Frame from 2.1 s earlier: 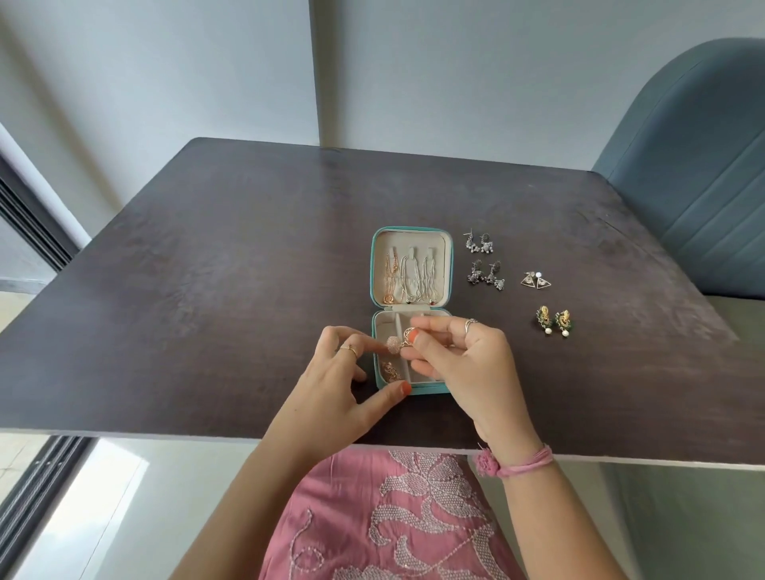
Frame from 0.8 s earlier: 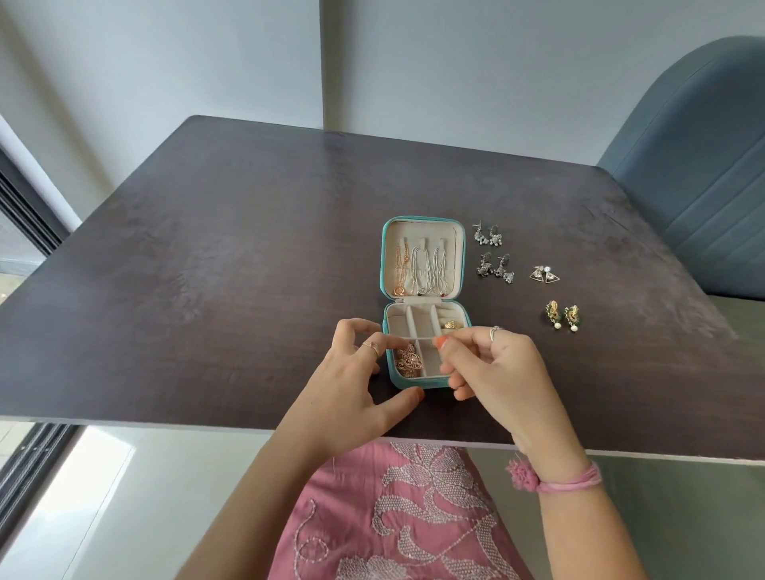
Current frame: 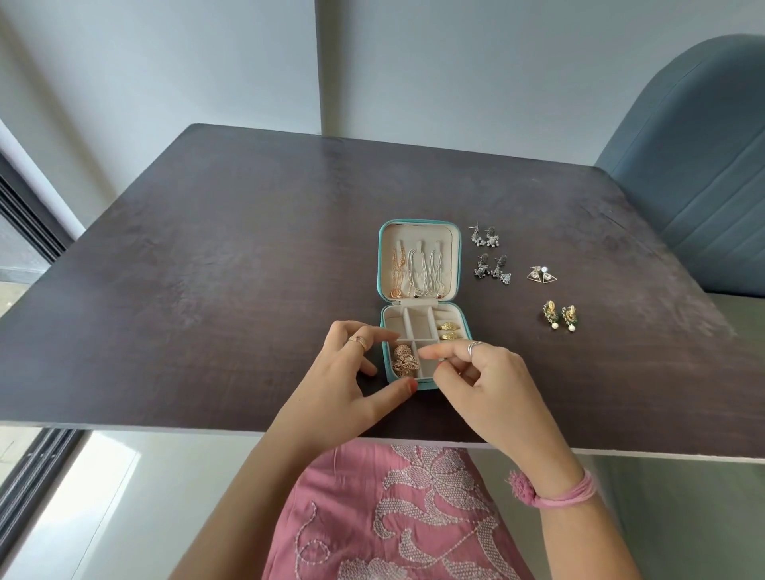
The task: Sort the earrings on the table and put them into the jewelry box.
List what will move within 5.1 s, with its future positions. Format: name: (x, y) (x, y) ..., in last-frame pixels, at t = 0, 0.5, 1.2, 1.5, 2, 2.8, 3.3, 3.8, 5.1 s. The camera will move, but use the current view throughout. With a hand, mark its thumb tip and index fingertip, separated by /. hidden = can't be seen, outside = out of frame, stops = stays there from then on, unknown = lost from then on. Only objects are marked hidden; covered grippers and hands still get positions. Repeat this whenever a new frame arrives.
dark silver dangling earring: (482, 267) (482, 267) (482, 267) (482, 267) (486, 269) (513, 224) (533, 184) (492, 219) (432, 355)
dark silver dangling earring: (501, 271) (501, 271) (501, 271) (501, 271) (503, 272) (549, 220) (557, 183) (520, 217) (451, 346)
left hand: (415, 386)/(403, 336) (420, 315)/(412, 294) (497, 217)/(500, 225) (495, 242)/(487, 239) (486, 253)/(490, 252) (525, 193)/(530, 197) (528, 169)/(556, 141) (493, 191)/(510, 181) (400, 342)/(438, 336)
right hand: (440, 363)/(418, 353) (458, 344)/(437, 339) (535, 234)/(523, 237) (518, 250)/(504, 246) (514, 260)/(501, 258) (553, 205)/(543, 194) (581, 161)/(568, 141) (542, 188)/(535, 169) (468, 330)/(454, 321)

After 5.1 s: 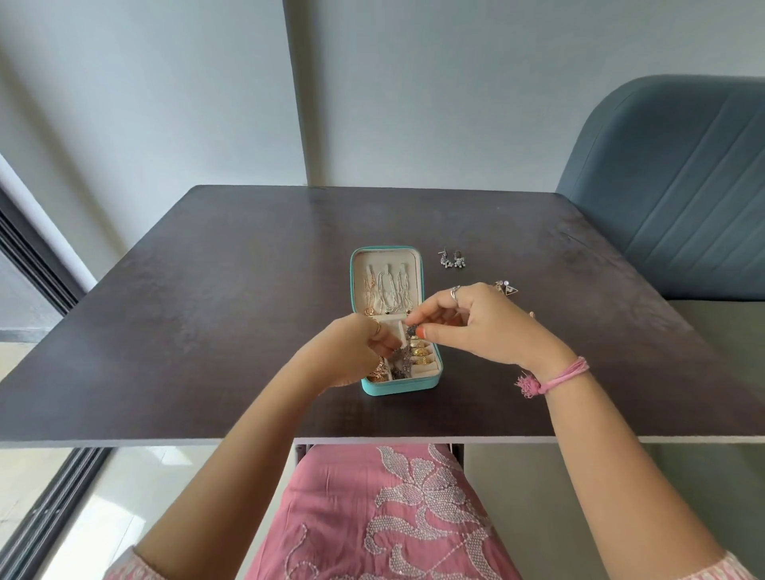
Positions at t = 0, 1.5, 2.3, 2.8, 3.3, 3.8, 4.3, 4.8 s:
dark silver dangling earring: (408, 347) (402, 366) stops
fan-shaped earring: (500, 286) (500, 286) (500, 286) (506, 276) (512, 266) (498, 259) (428, 268) hidden
fan-shaped earring: (510, 288) (510, 288) (510, 288) (510, 287) (521, 267) (515, 262) (470, 270) (421, 304)
left hand: (368, 350)/(403, 344) (390, 319)/(406, 313) (483, 279)/(477, 276) (502, 282)/(493, 283) (501, 273)/(506, 269) (492, 258)/(496, 254) (422, 262)/(434, 257) (395, 330)/(401, 324)
right hand: (419, 331)/(406, 324) (436, 323)/(429, 320) (506, 280)/(505, 281) (505, 280)/(499, 282) (525, 265)/(519, 264) (518, 252)/(513, 249) (481, 259)/(468, 256) (423, 298)/(417, 288)

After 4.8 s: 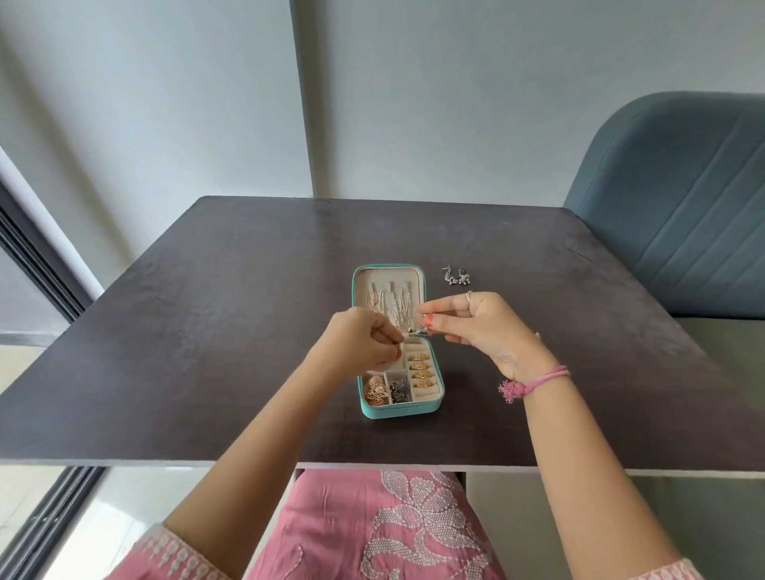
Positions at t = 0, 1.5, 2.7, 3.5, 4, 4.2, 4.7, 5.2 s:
fan-shaped earring: (422, 325) (391, 357) hidden (397, 360) stops
gold pearl-drop earring: (515, 341) (515, 341) (515, 341) (518, 346) (519, 335) (508, 328) (474, 306) (377, 330)
gold pearl-drop earring: (534, 343) (534, 343) (534, 343) (533, 346) (529, 332) (534, 311) (502, 298) (437, 309)
left hand: (396, 350)/(401, 345) (357, 304)/(357, 306) (450, 302)/(452, 307) (521, 339)/(504, 343) (524, 329)/(518, 325) (521, 318)/(519, 308) (482, 296)/(481, 287) (364, 338)/(386, 314)
right hand: (425, 319)/(419, 309) (387, 351)/(379, 344) (528, 300)/(528, 292) (535, 332)/(534, 335) (531, 324)/(532, 323) (537, 301)/(540, 294) (506, 281)/(499, 272) (448, 298)/(432, 289)

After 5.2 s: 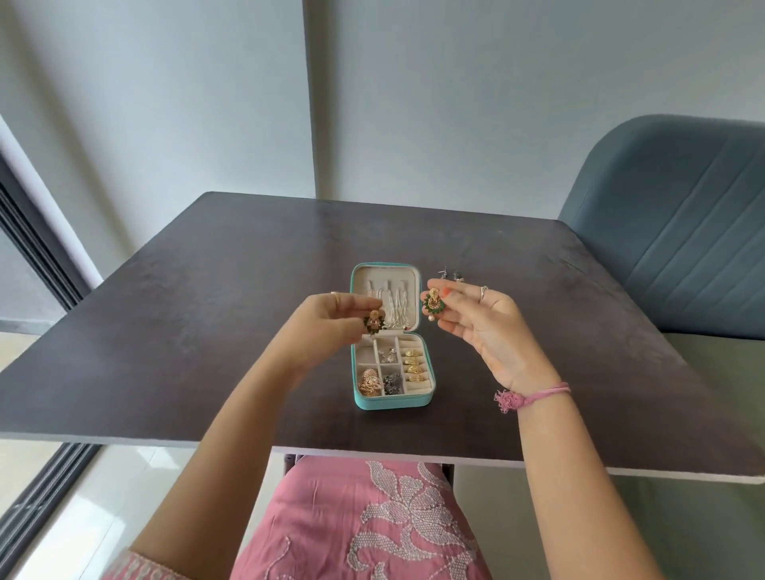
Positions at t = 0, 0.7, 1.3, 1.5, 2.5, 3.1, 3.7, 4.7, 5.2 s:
gold pearl-drop earring: (374, 321) (370, 340) (367, 353) (367, 353) hidden hidden (364, 353) stops
gold pearl-drop earring: (433, 304) (425, 314) (413, 315) (400, 320) (361, 347) (367, 348) stops
left hand: (361, 329)/(384, 306) (374, 346)/(383, 331) (361, 337)/(366, 339) (364, 339)/(365, 335) (337, 322)/(344, 323) (338, 324)/(345, 322) (338, 323)/(343, 322) (435, 220)/(439, 223) (443, 262)/(441, 273)
right hand: (443, 294)/(428, 285) (433, 307)/(419, 296) (420, 309)/(408, 298) (406, 316)/(395, 303) (364, 345)/(355, 329) (370, 345)/(363, 330) (368, 339)/(364, 329) (478, 267)/(476, 263) (460, 273)/(458, 270)

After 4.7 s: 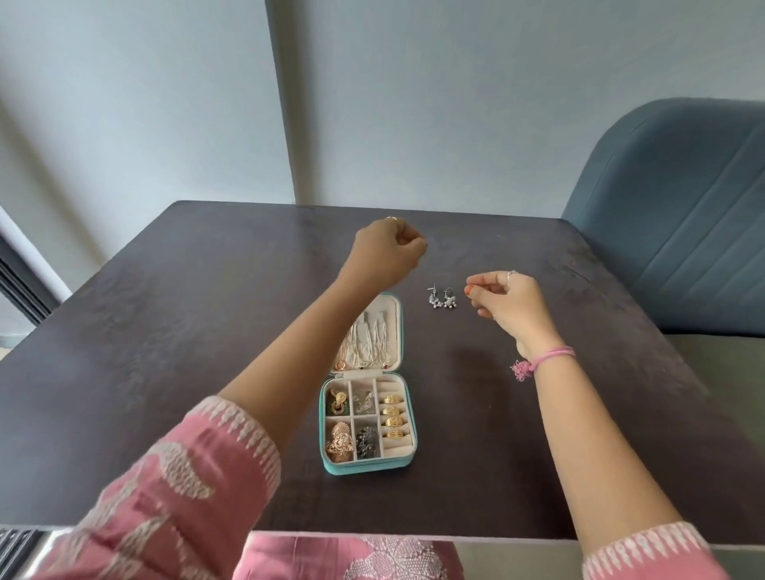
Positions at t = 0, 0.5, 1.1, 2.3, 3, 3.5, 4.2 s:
silver beaded jhumka earring: (434, 298) (435, 299) (434, 297) (397, 285) (374, 348) (364, 386) (369, 390)
silver beaded jhumka earring: (449, 299) (449, 299) (448, 297) (436, 284) (408, 324) (406, 335) (379, 358)
left hand: (417, 241)/(422, 244) (432, 281)/(429, 294) (435, 272)/(437, 284) (408, 252)/(411, 246) (356, 292)/(382, 323) (354, 334)/(375, 361) (337, 346)/(339, 363)
right hand: (470, 289)/(467, 285) (452, 291)/(449, 286) (454, 286)/(451, 284) (442, 255)/(436, 247) (429, 280)/(407, 300) (420, 301)/(402, 315) (381, 349)/(376, 333)

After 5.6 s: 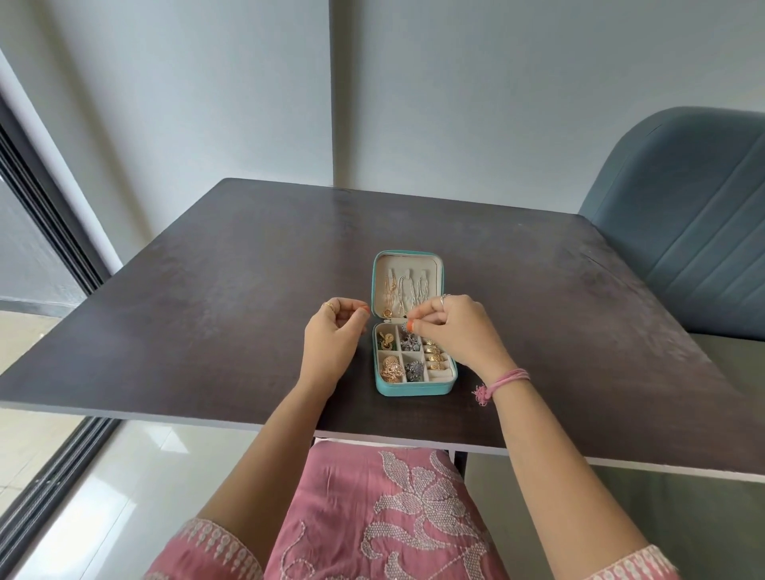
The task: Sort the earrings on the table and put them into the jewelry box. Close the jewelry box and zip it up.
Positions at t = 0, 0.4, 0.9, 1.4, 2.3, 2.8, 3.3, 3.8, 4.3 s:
teal jewelry box: (411, 322) (411, 322) (411, 322) (411, 322) (423, 319) (421, 337) stops
left hand: (361, 307)/(364, 305) (362, 307)/(365, 306) (345, 299)/(351, 290) (360, 291)/(379, 289) (363, 277)/(385, 275) (382, 283)/(385, 277) (385, 318)/(383, 297) (374, 316)/(407, 297) (377, 303)/(386, 303)
right hand: (409, 322)/(407, 318) (413, 324)/(409, 317) (487, 280)/(480, 277) (475, 283)/(438, 280) (497, 283)/(452, 277) (483, 282)/(448, 279) (415, 371)/(436, 295) stops

